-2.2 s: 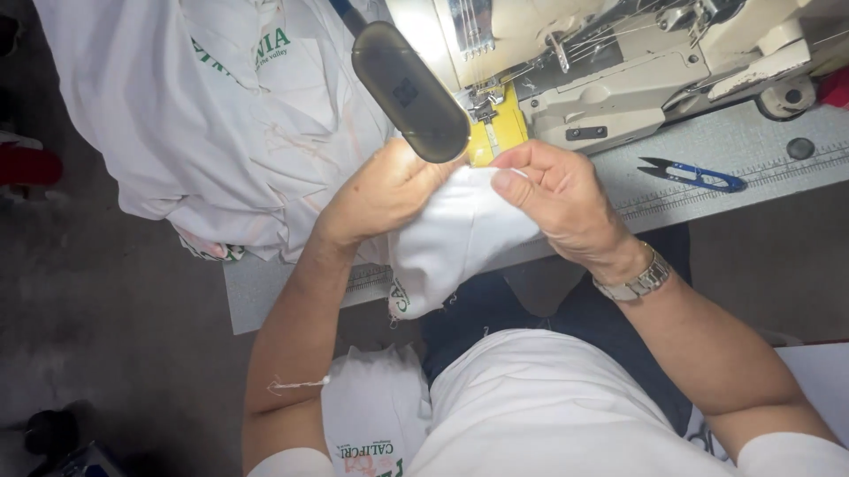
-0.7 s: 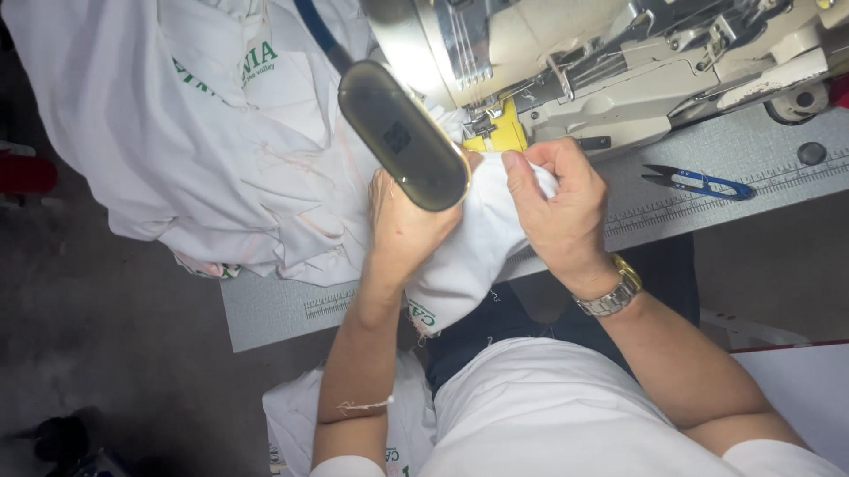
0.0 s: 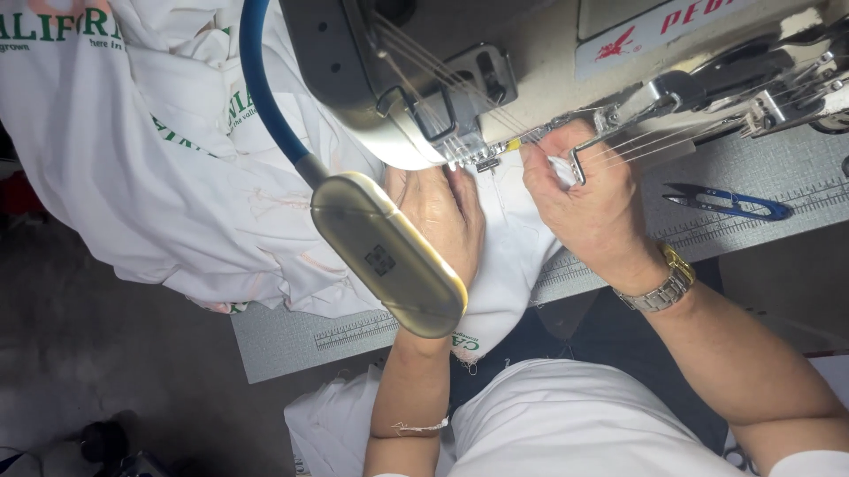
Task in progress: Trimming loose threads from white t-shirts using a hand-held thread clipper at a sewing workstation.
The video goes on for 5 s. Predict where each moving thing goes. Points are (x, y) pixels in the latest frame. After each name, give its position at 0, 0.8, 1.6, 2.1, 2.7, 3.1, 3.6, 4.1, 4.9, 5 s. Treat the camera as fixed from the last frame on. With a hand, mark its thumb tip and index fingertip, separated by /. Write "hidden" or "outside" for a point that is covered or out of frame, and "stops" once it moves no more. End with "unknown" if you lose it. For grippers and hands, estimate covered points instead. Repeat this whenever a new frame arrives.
white t-shirt with green print: (507, 258) (506, 246) (544, 254) (545, 250) (542, 253) (504, 240) (489, 240) (487, 238) (471, 238) (467, 237)
left hand: (441, 161)/(447, 167) (450, 165)/(447, 169) (492, 244)/(511, 197) (493, 243)/(507, 194) (496, 236)/(492, 182) (446, 257)/(416, 237) (431, 269)/(399, 249) (425, 258)/(383, 244) (394, 168)/(364, 173) (387, 162)/(355, 168)
right hand: (531, 152)/(544, 155) (532, 141)/(539, 141) (612, 187)/(622, 174) (615, 184)/(624, 175) (591, 196)/(600, 182) (561, 225)/(554, 209) (506, 240)/(510, 213) (507, 237)/(513, 213) (516, 235)/(521, 220) (519, 236)/(525, 225)

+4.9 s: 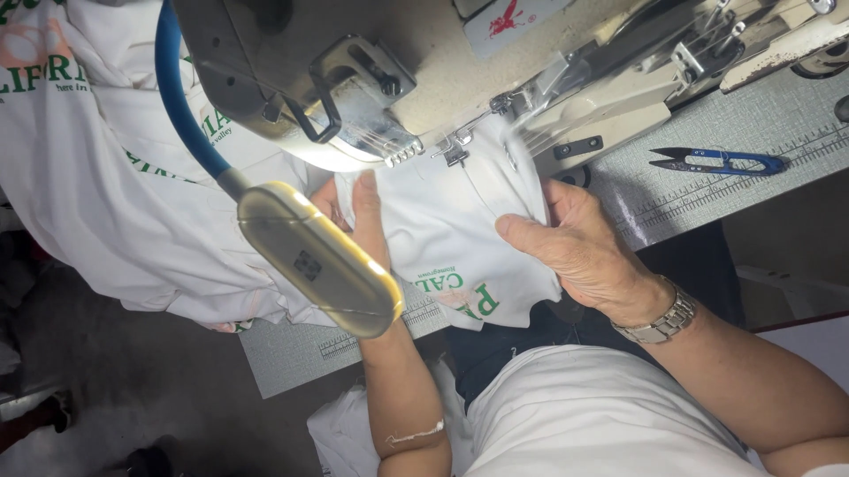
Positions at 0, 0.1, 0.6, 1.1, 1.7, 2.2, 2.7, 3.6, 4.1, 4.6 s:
white t-shirt with green print: (451, 232) (449, 231) (458, 223) (458, 201) (442, 224) (428, 217) (409, 189) (367, 188) (385, 197) (311, 144)
left hand: (365, 172)/(339, 180) (359, 167)/(331, 176) (435, 238)/(381, 216) (467, 232)/(472, 231) (428, 266)/(381, 243) (409, 268)/(346, 247) (465, 255)/(476, 185) (409, 218)/(453, 170) (392, 178)/(394, 178) (265, 70)/(268, 82)
right hand: (495, 224)/(501, 208) (500, 225)/(507, 212) (490, 216)/(496, 212) (515, 220)/(508, 215) (488, 214)/(494, 213) (505, 223)/(517, 229) (501, 212)/(501, 207) (515, 142)/(544, 169) (635, 272)/(625, 281) (794, 339)/(817, 324)

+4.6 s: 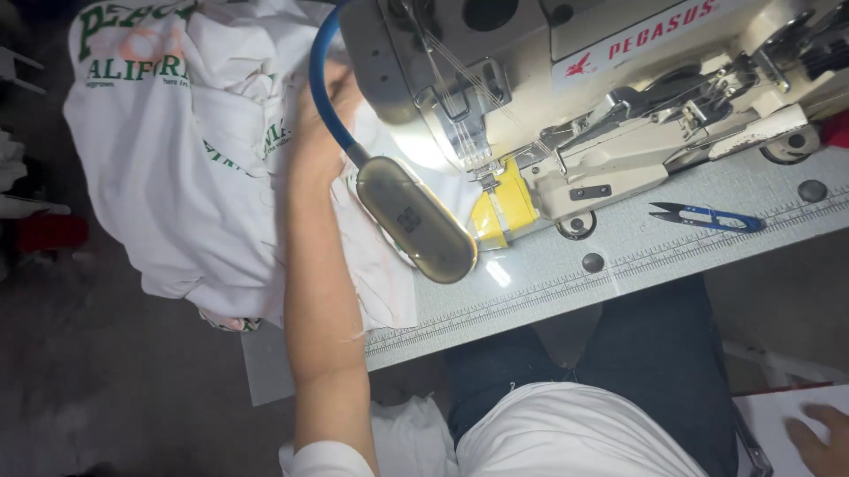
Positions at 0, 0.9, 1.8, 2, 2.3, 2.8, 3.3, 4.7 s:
white t-shirt with green print: (371, 146) (352, 248) (399, 263) (397, 274) (390, 289) (368, 308) (406, 273) (427, 272)
blue thread clipper: (707, 217) (697, 208) (418, 314) (431, 308) (451, 295) (443, 275) (498, 354) (520, 364)
left hand: (350, 80)/(348, 90) (292, 277)/(293, 257) (369, 340)/(370, 341) (351, 348)/(361, 346) (382, 362)/(378, 347) (364, 377)/(375, 375) (444, 339)/(442, 314) (478, 303)/(485, 295)
right hand: (765, 401)/(786, 390) (716, 230)/(690, 197) (423, 313)/(388, 278) (419, 313)/(414, 299) (429, 300)/(420, 288) (423, 298)/(415, 262) (478, 346)/(472, 384) (486, 350)/(505, 382)

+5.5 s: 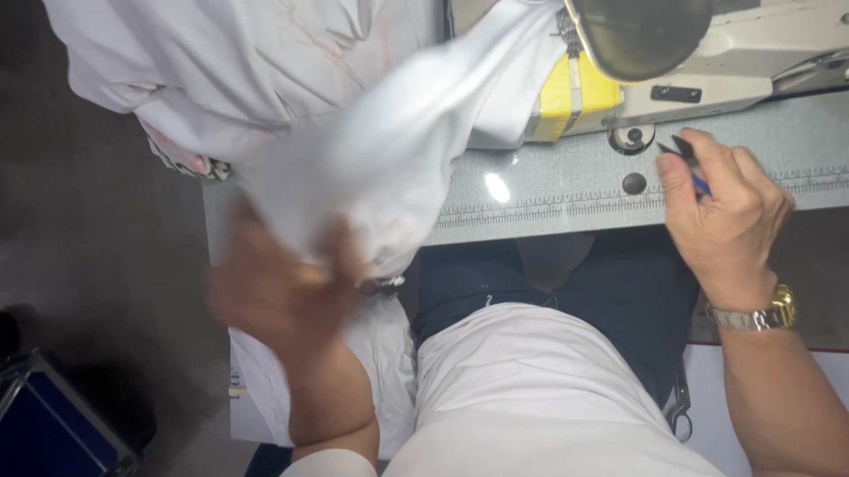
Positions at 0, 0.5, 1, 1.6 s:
white t-shirt with green print: (391, 152) (487, 164) (514, 145) (424, 122)
blue thread clipper: (695, 172) (740, 150) stops
left hand: (364, 232)/(321, 241) (582, 285)/(577, 271) (553, 194)/(565, 168) (328, 66)/(319, 48)
right hand: (660, 163)/(677, 141) (586, 189)/(589, 169) (632, 174)/(615, 195) (565, 216)/(553, 204)

